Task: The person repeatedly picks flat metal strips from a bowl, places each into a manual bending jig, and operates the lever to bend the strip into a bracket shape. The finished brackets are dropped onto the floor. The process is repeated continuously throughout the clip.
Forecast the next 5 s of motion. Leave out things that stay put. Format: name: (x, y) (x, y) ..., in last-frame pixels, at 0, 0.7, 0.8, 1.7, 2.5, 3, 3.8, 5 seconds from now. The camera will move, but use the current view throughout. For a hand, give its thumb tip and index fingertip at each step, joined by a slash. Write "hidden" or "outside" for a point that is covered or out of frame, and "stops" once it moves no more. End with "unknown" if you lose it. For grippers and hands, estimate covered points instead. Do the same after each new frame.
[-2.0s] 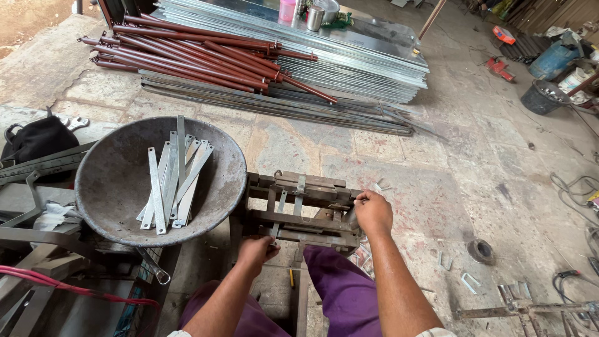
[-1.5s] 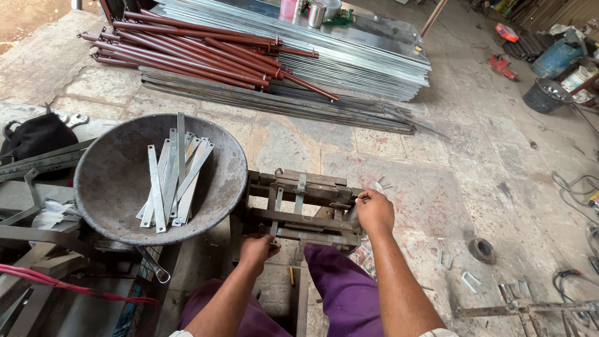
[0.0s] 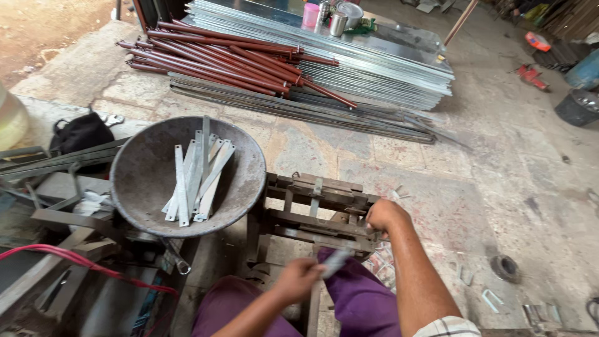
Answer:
bending jig lever: (369, 223) (369, 224) (366, 224) (367, 217) (368, 218) (366, 218) (368, 249) (367, 214)
flat metal strip: (215, 172) (219, 166) (222, 171) (280, 265) (292, 219) (290, 222) (289, 248) (289, 243)
left hand: (322, 270)/(319, 277) (211, 186)/(206, 173) (215, 189)/(214, 186) (281, 265)/(281, 267) (291, 229)/(292, 238) (290, 229)/(290, 237) (280, 235)/(276, 228) (287, 258)/(288, 264)
right hand: (373, 229)/(368, 225) (367, 218)/(368, 209) (367, 217)/(368, 208) (366, 210)/(370, 202) (365, 210)/(369, 203) (365, 209)/(368, 203) (356, 271)/(354, 265) (371, 199)/(373, 194)

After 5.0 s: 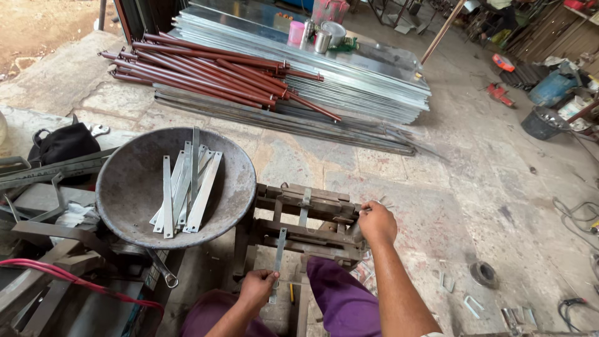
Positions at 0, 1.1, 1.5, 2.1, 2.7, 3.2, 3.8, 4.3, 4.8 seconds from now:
bending jig lever: (358, 227) (360, 224) (359, 229) (361, 252) (358, 230) stops
flat metal strip: (279, 257) (283, 225) (284, 225) (282, 241) (292, 267) hidden hidden hidden hidden
flat metal strip: (205, 192) (205, 192) (205, 192) (205, 192) (205, 192) (205, 192) (236, 166) (274, 283) (281, 240)
left hand: (278, 274)/(278, 280) (278, 243)/(279, 246) (280, 244)/(280, 247) (282, 259)/(279, 247) (278, 268)/(282, 275) (316, 263)/(318, 258) (222, 199)/(223, 196) (269, 296)/(270, 298) (276, 258)/(278, 252)
right hand: (362, 212)/(364, 208) (363, 209)/(365, 206) (361, 216)/(363, 213) (351, 260)/(356, 258) (356, 216)/(361, 214) (357, 215)/(362, 212) stops

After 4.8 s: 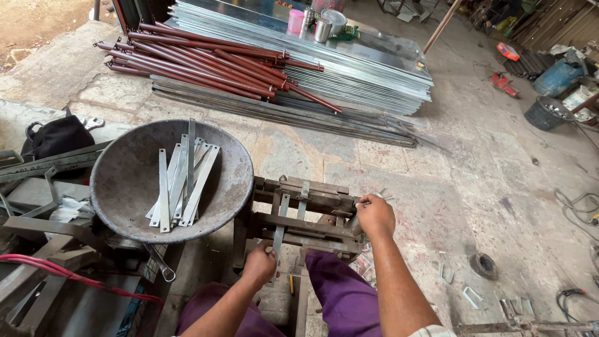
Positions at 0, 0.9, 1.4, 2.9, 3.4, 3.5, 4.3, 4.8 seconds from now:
bending jig lever: (357, 223) (354, 256) (359, 226) (357, 222) (358, 220) (358, 239) (358, 225) (355, 228)
flat metal strip: (279, 234) (277, 256) (283, 246) (282, 220) (282, 217) (280, 226) (289, 222) (366, 291)
left hand: (274, 252)/(276, 246) (263, 246)/(262, 233) (288, 249)/(280, 244) (276, 236)/(276, 242) (273, 234)/(275, 239) (270, 235)/(272, 242) (281, 232)/(280, 240) (355, 300)/(359, 281)
right hand: (358, 205)/(362, 203) (341, 277)/(339, 273) (362, 209)/(363, 206) (362, 204)/(363, 202) (358, 233)/(359, 230) (354, 253)/(353, 249) (357, 211)/(360, 211) (357, 211)/(360, 209)

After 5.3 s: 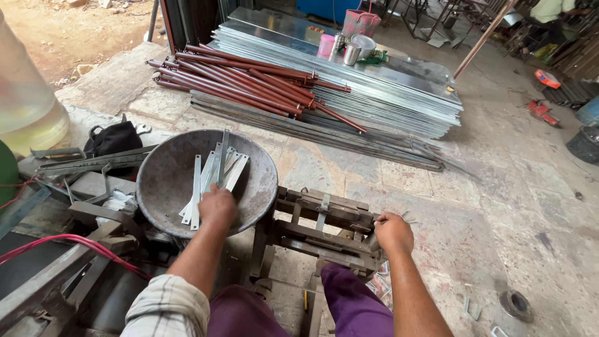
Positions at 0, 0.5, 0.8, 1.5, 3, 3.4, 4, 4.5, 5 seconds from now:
bending jig lever: (375, 240) (375, 238) (375, 241) (374, 238) (376, 234) (374, 235) (373, 235) (373, 233) (373, 262)
flat metal strip: hidden hidden hidden hidden (290, 277) (289, 271) (295, 245) (298, 235) (297, 241)
left hand: (233, 199)/(227, 192) (224, 190)/(221, 186) (222, 187)/(216, 185) (231, 193)/(221, 192) (289, 274)/(292, 277) (289, 269)/(290, 271) (291, 266)/(289, 272) (296, 254)/(295, 247) (292, 249)/(292, 249)
right hand: (376, 223)/(378, 222) (379, 221)/(379, 222) (378, 224)/(381, 223) (379, 222)/(381, 221) (381, 216)/(382, 216) (380, 217)/(381, 217) (379, 218)/(381, 217) (378, 216)/(380, 216) (368, 280)/(366, 271)

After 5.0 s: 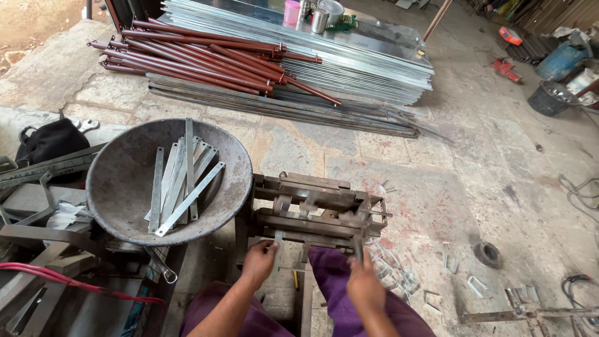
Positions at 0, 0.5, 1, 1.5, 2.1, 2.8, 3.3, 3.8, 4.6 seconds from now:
bending jig lever: (358, 247) (360, 223) (358, 224) (356, 222) (356, 220) (355, 220) (360, 218) (362, 250) (361, 223)
flat metal strip: (279, 235) (283, 217) (252, 245) (274, 252) (278, 218) (278, 217) (281, 216) (285, 232) (310, 261)
left hand: (275, 244)/(275, 243) (281, 244)/(278, 225) (255, 265)/(249, 249) (273, 267)/(278, 273) (275, 235)/(276, 238) (277, 234)/(277, 238) (279, 232)/(278, 236) (273, 241)/(270, 236) (297, 266)/(298, 268)
right hand: (355, 266)/(352, 257) (363, 227)/(361, 217) (361, 224)/(357, 220) (356, 219)/(357, 215) (353, 215)/(356, 214) (352, 214)/(355, 213) (356, 227)/(358, 224) (352, 271)/(350, 261) (360, 207)/(362, 202)

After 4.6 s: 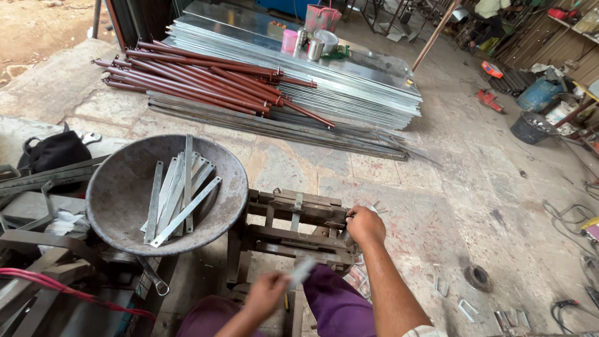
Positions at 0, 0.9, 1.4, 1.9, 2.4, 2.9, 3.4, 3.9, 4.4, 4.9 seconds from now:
bending jig lever: (349, 235) (346, 236) (349, 230) (348, 230) (348, 228) (348, 229) (348, 265) (345, 230) (350, 229) (349, 224)
flat metal strip: (186, 212) (222, 183) (264, 266) (273, 237) (273, 237) (273, 237) (269, 269) (273, 247) (268, 267) (268, 259)
left hand: (288, 279)/(289, 281) (207, 217)/(212, 212) (258, 285)/(259, 285) (271, 254)/(274, 260) (271, 254)/(271, 251) (271, 251)/(270, 250) (256, 260)/(258, 247) (273, 250)/(269, 246) (261, 277)/(262, 273) (264, 273)/(267, 273)
right hand: (348, 220)/(350, 215) (344, 217)/(346, 213) (348, 213)/(350, 209) (349, 211)/(349, 209) (348, 210)/(348, 208) (348, 224)/(350, 219) (338, 285)/(337, 280) (350, 216)/(349, 210) (354, 212)/(353, 208) (353, 208)/(352, 205)

